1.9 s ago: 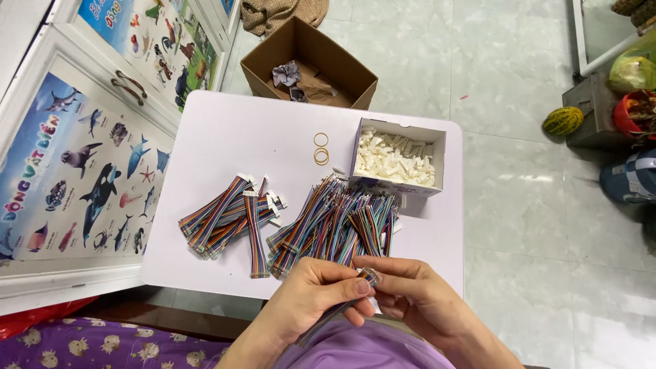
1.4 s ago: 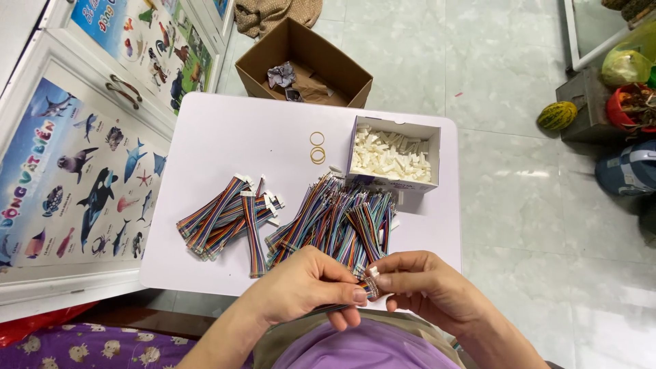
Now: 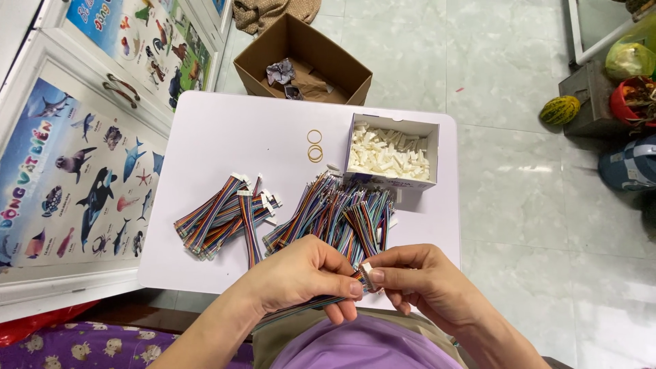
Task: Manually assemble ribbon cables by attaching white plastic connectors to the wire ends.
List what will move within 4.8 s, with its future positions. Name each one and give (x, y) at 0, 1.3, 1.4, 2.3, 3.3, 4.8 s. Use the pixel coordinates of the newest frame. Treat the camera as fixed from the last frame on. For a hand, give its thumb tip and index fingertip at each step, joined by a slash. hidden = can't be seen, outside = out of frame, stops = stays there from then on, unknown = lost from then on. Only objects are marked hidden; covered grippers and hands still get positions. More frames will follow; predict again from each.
rainbow ribbon cable: (313, 301) (320, 297) (320, 292) (220, 214) (235, 243) (235, 243)
rainbow ribbon cable: hidden hidden hidden (367, 240) (350, 262) (334, 301)
white plastic connector: (367, 273) (364, 273) (364, 266) (240, 188) (275, 214) (275, 214)
left hand: (360, 288)/(357, 297) (356, 284)/(350, 302) (361, 276)/(350, 296) (246, 202)/(243, 198) (341, 213)/(358, 218) (367, 255)/(378, 267)
right hand: (377, 274)/(366, 272) (367, 278)/(362, 275) (368, 274)/(363, 271) (376, 286)/(397, 275) (368, 316)/(373, 330) (390, 230)/(388, 277)

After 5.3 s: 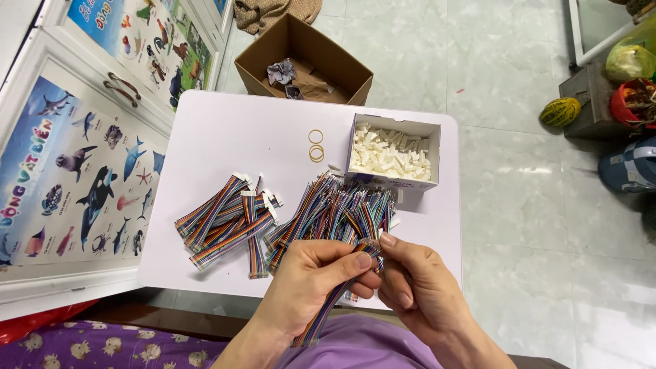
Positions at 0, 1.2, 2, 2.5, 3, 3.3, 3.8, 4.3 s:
rainbow ribbon cable: (333, 295) (329, 298) (321, 323) (310, 323) (309, 317) (308, 313) (310, 311) (312, 308)
white plastic connector: hidden hidden hidden (369, 291) (372, 288) (370, 283) (369, 279) (363, 278)
left hand: (363, 255)/(374, 264) (360, 259)/(369, 268) (358, 300)/(361, 310) (353, 297)/(354, 311) (355, 296)/(357, 308) (355, 290)/(354, 304) (360, 297)/(360, 305) (360, 296)/(356, 305)
right hand: (393, 236)/(403, 271) (379, 237)/(356, 254) (370, 287)/(359, 278) (378, 288)/(365, 287) (382, 285)/(369, 281) (379, 285)/(366, 281) (376, 283)/(367, 282) (366, 286)/(360, 284)

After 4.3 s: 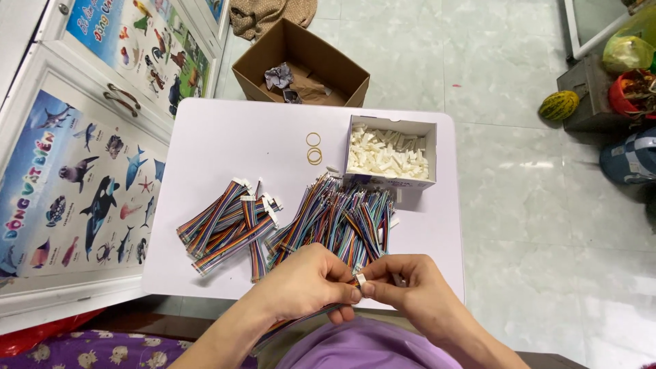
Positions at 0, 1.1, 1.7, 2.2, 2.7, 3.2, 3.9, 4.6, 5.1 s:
rainbow ribbon cable: (311, 311) (305, 292) (245, 243) stops
rainbow ribbon cable: hidden hidden (368, 247) (366, 234) (344, 248) (345, 278) (347, 293) (338, 299) (323, 299)
white plastic connector: (361, 279) (346, 266) (262, 199) stops
left hand: (359, 296)/(356, 306) (335, 269)/(329, 272) (346, 254)/(342, 256) (376, 275)/(387, 276) (342, 226)/(358, 233) (354, 234)/(367, 242) (370, 265)/(379, 273) (370, 262)/(379, 271) (350, 265)/(360, 272)
right hand: (366, 286)/(360, 285) (357, 270)/(348, 266) (375, 292)/(395, 284) (386, 281)/(384, 298) (367, 296)/(360, 312) (392, 269)/(371, 273) (387, 233)/(358, 250) (372, 242)/(356, 253) (377, 264)/(365, 246)

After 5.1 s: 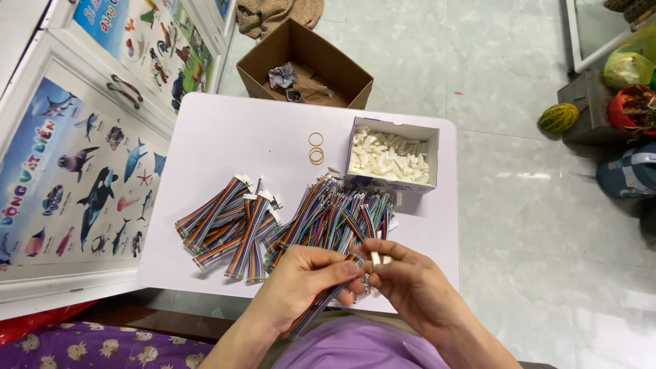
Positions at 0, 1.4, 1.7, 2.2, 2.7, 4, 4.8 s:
rainbow ribbon cable: (323, 297) (309, 309) (309, 307) (310, 306) (314, 297) (315, 296) (313, 284)
white plastic connector: (376, 259) (371, 282) (367, 281) (366, 275) (363, 270) (363, 272) (360, 260)
left hand: (352, 264)/(361, 271) (361, 293)/(358, 304) (360, 293)/(355, 303) (355, 291)/(357, 301) (355, 281)/(350, 296) (357, 275)/(354, 291) (350, 273)/(334, 280)
right hand: (378, 265)/(366, 246) (381, 282)/(365, 275) (373, 284)/(365, 276) (372, 278)/(365, 275) (365, 274)/(361, 271) (364, 277)/(362, 274) (362, 266)/(359, 263)

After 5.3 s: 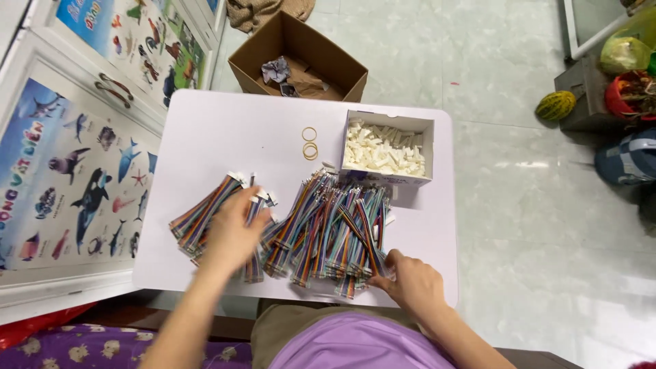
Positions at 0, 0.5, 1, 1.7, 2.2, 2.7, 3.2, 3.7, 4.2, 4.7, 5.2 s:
rainbow ribbon cable: (369, 238) (373, 219) (356, 234) (352, 283) (346, 282) (327, 277) (330, 295) (317, 287) stops
white plastic connector: (317, 230) (277, 207) stops
white plastic connector: hidden hidden hidden hidden hidden (384, 248) (377, 264) (372, 261) (372, 256) (367, 256) (367, 260)
left hand: (268, 207)/(259, 190) (373, 251)/(384, 259) (358, 230)/(368, 234) (377, 255)/(384, 265) (373, 254)/(381, 267) (350, 243)/(363, 253) (363, 275)/(369, 286) (354, 269)/(357, 282) (355, 266)/(356, 280) (354, 267)/(351, 281) (356, 270)/(351, 282)
right hand: (370, 282)/(391, 269) (374, 282)/(374, 293) (371, 293)/(365, 300) (391, 224)/(394, 255) (376, 239)/(368, 244) (385, 247)/(366, 217) (379, 277)/(360, 267) (386, 260)/(367, 255) (385, 256)/(366, 249) (375, 259)/(364, 251) (376, 258)/(364, 256)

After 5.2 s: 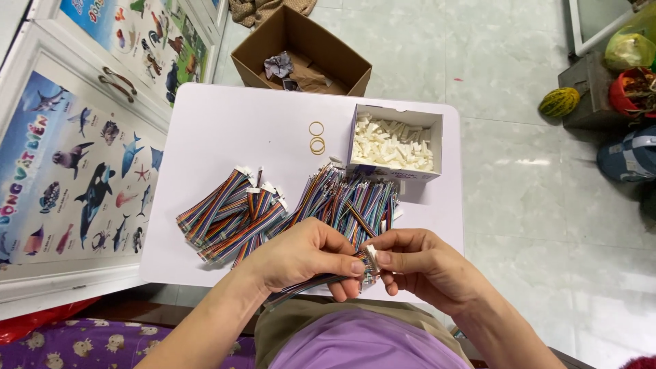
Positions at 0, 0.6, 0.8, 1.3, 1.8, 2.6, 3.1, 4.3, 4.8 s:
rainbow ribbon cable: (318, 280) (316, 280) (316, 281) (316, 280) (314, 273) (319, 264) (318, 272) (318, 264) (315, 265)
white plastic connector: (371, 255) (369, 255) (372, 257) (363, 250) (358, 245) (364, 234) (363, 240) (361, 237) (358, 237)
left hand: (361, 266)/(356, 277) (359, 267)/(354, 278) (361, 267)/(356, 279) (359, 264)/(356, 275) (358, 257)/(359, 272) (343, 238)/(349, 248) (344, 238)/(343, 255) (350, 248)/(344, 259) (350, 245)/(343, 257)
right hand: (381, 254)/(368, 251) (375, 260)/(368, 256) (381, 255)/(370, 253) (371, 254)/(365, 251) (365, 250)/(359, 244) (372, 236)/(365, 235) (371, 241)/(362, 238) (367, 244)/(363, 240) (364, 241)/(359, 238)

